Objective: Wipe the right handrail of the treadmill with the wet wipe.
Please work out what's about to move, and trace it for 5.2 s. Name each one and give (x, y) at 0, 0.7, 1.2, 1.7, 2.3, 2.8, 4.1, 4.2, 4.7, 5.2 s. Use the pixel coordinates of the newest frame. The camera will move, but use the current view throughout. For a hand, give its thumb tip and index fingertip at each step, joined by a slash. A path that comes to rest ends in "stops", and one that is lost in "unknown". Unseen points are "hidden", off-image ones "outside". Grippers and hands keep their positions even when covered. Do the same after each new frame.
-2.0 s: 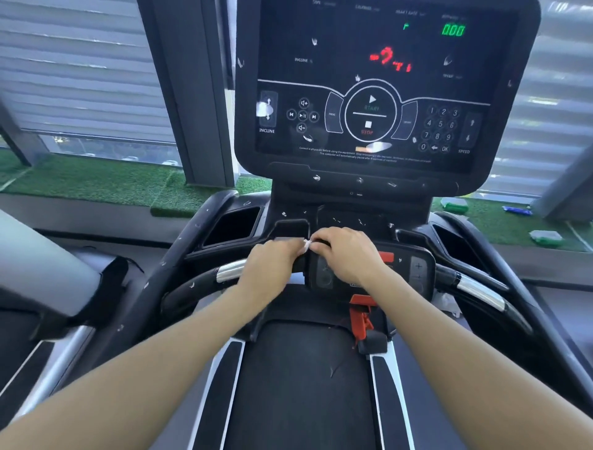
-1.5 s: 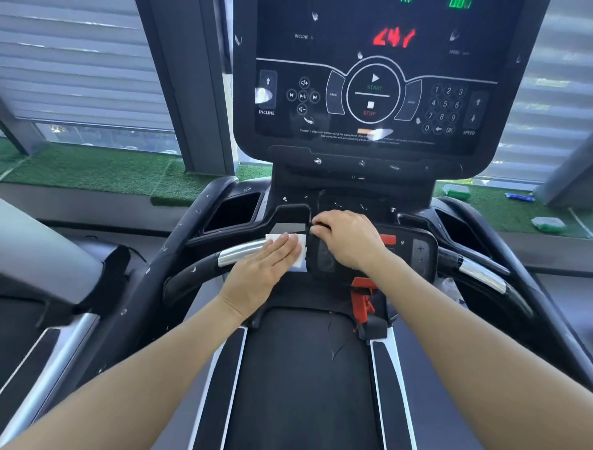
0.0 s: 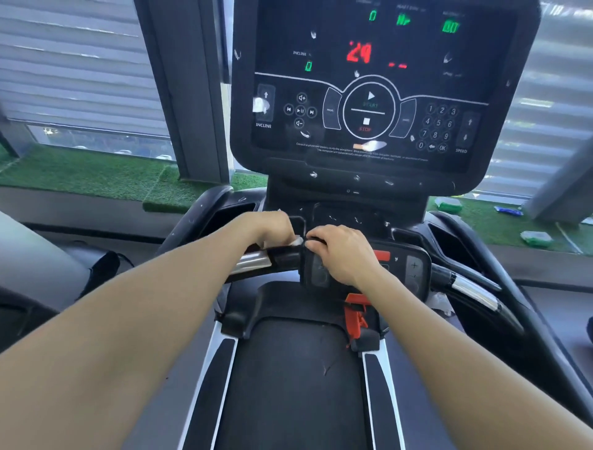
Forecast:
white wet wipe: (296, 241) (287, 252) (281, 260) (273, 262) (263, 256) (250, 259) hidden hidden hidden (276, 248)
left hand: (284, 240)/(283, 247) (272, 264)/(295, 251) (273, 275)/(287, 271) (265, 279)/(281, 274) (232, 274)/(266, 255) (220, 288)/(244, 252) (261, 243)/(261, 250) (274, 240)/(277, 246) (279, 238)/(285, 244) (268, 255)/(283, 247)

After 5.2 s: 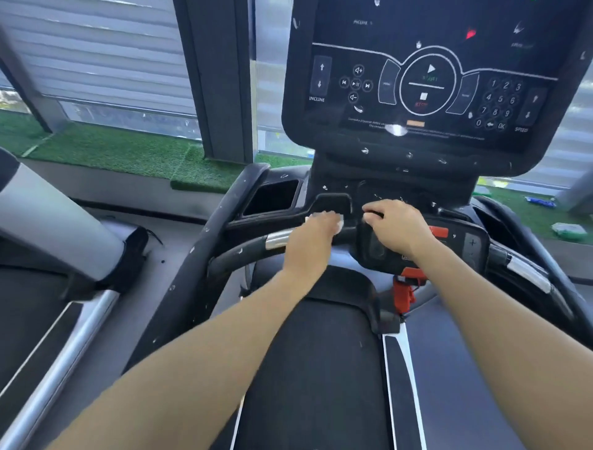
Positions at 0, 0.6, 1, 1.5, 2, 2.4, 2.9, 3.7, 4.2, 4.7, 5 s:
white wet wipe: (331, 222) (301, 232) (296, 230) (278, 231) (258, 236) (246, 243) (248, 244) (269, 239) (242, 249) (236, 276) (227, 278)
left hand: (324, 228)/(336, 222) (286, 249)/(308, 230) (285, 251)/(299, 228) (277, 225)/(268, 246) (252, 232)/(255, 244) (236, 241)/(245, 245) (242, 262)/(254, 240) (264, 262)/(278, 234) (234, 267)/(244, 238) (228, 269)/(234, 262) (222, 267)/(228, 264)
right hand: (370, 211)/(362, 213) (372, 225)/(366, 232) (347, 222)/(332, 208) (314, 220)/(324, 239) (317, 219)/(321, 237) (322, 220)/(323, 238) (325, 224)/(322, 234) (324, 224)/(321, 236) (323, 223)/(321, 234) (271, 251)/(268, 244) (232, 271)/(231, 265)

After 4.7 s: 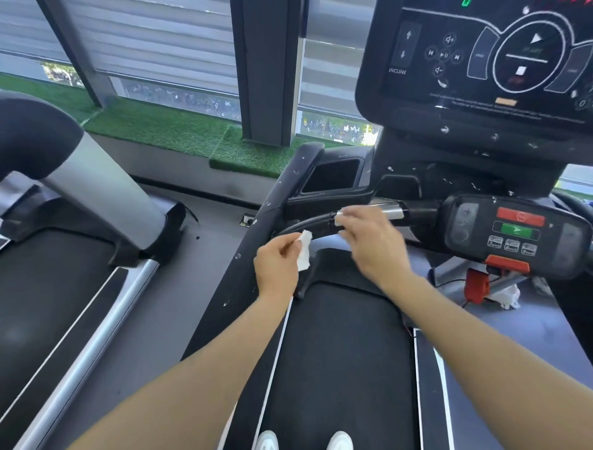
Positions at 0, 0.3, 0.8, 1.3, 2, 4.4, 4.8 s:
white wet wipe: (304, 250) (296, 250) (302, 230) (285, 236) (267, 247) (423, 217) (413, 188)
left hand: (296, 242)/(302, 236) (293, 239)/(296, 236) (251, 261)/(253, 247) (254, 261)/(253, 245) (254, 261)/(253, 244) (334, 230)/(343, 217) (322, 230)/(329, 213)
right hand: (345, 227)/(340, 220) (303, 244)/(301, 238) (320, 243)/(313, 238) (308, 251)/(297, 245) (281, 251)/(276, 256) (433, 229)/(424, 227) (427, 186)/(426, 203)

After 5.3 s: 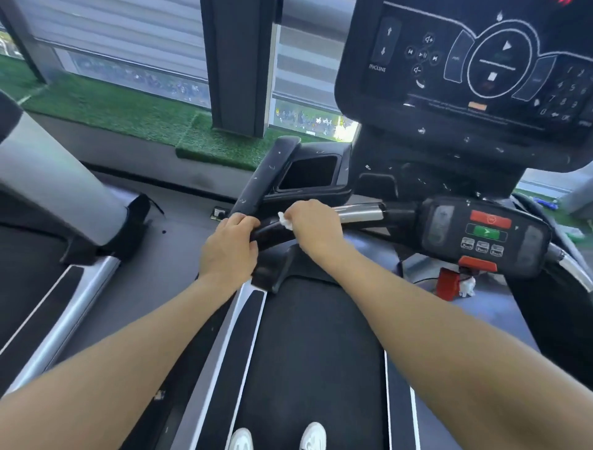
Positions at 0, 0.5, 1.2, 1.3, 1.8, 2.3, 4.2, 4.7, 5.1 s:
white wet wipe: (284, 220) (272, 232) (273, 226) (265, 227) (253, 232) (266, 262) (250, 256) (248, 228) (250, 224)
left hand: (252, 238)/(256, 219) (236, 251)/(240, 235) (224, 248)/(227, 228) (222, 249)/(223, 230) (222, 254)/(220, 243) (220, 254)/(219, 245) (224, 248)/(218, 241) (224, 219)/(229, 233) (248, 221)/(244, 224)
right hand: (287, 210)/(293, 213) (295, 241)/(285, 245) (296, 222)/(288, 223) (290, 223)/(282, 224) (273, 269)/(260, 265) (267, 268)/(266, 255) (273, 244)/(271, 254) (257, 238)/(244, 224) (253, 220)/(240, 216)

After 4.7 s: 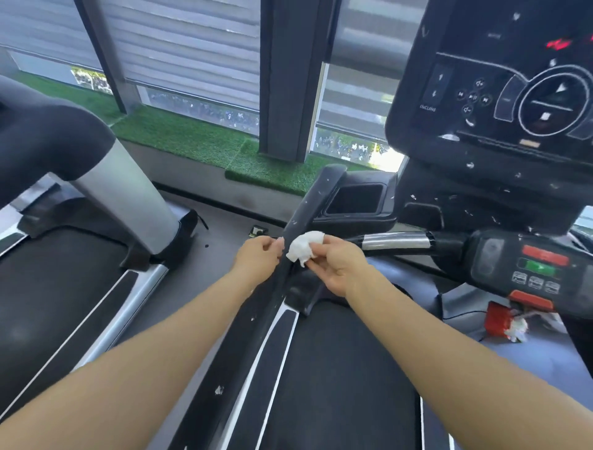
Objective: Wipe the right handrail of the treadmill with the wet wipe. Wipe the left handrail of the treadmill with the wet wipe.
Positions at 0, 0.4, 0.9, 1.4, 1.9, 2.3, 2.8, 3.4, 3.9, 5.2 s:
white wet wipe: (304, 247) (307, 243) (316, 285) (334, 319) (282, 306) (278, 300) (279, 297) (285, 289) (291, 284) (287, 292)
left hand: (282, 237)/(284, 250) (305, 240)/(302, 243) (302, 282)/(309, 278) (333, 318)/(329, 307) (271, 285)/(279, 266) stops
right hand: (311, 256)/(300, 243) (310, 240)/(298, 235) (338, 282)/(329, 265) (341, 319)/(329, 296) (289, 304)/(288, 292) (281, 306)/(280, 286) (274, 311)/(277, 288) (287, 287)/(284, 282) (295, 279)/(287, 280) (288, 287)/(289, 282)

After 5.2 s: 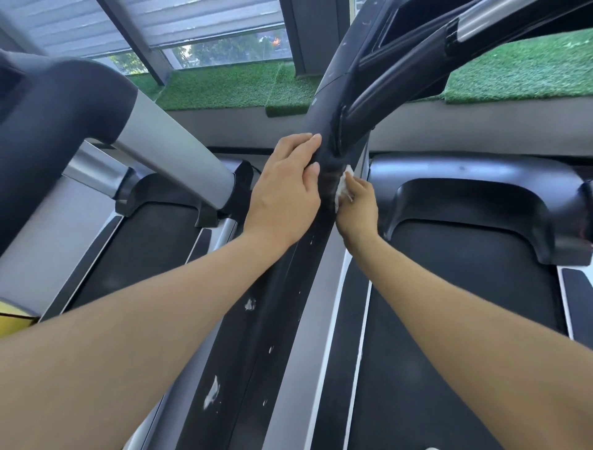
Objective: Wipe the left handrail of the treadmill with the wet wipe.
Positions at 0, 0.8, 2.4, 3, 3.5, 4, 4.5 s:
white wet wipe: (343, 187) (323, 179) hidden (320, 264) (320, 232) (307, 249) (318, 203)
left hand: (309, 161)/(316, 131) (306, 160)/(315, 133) (305, 160)/(314, 132) (293, 170)/(301, 146) (270, 221)/(276, 192) stops
right hand: (343, 178)/(343, 174) (330, 190)/(326, 181) unknown

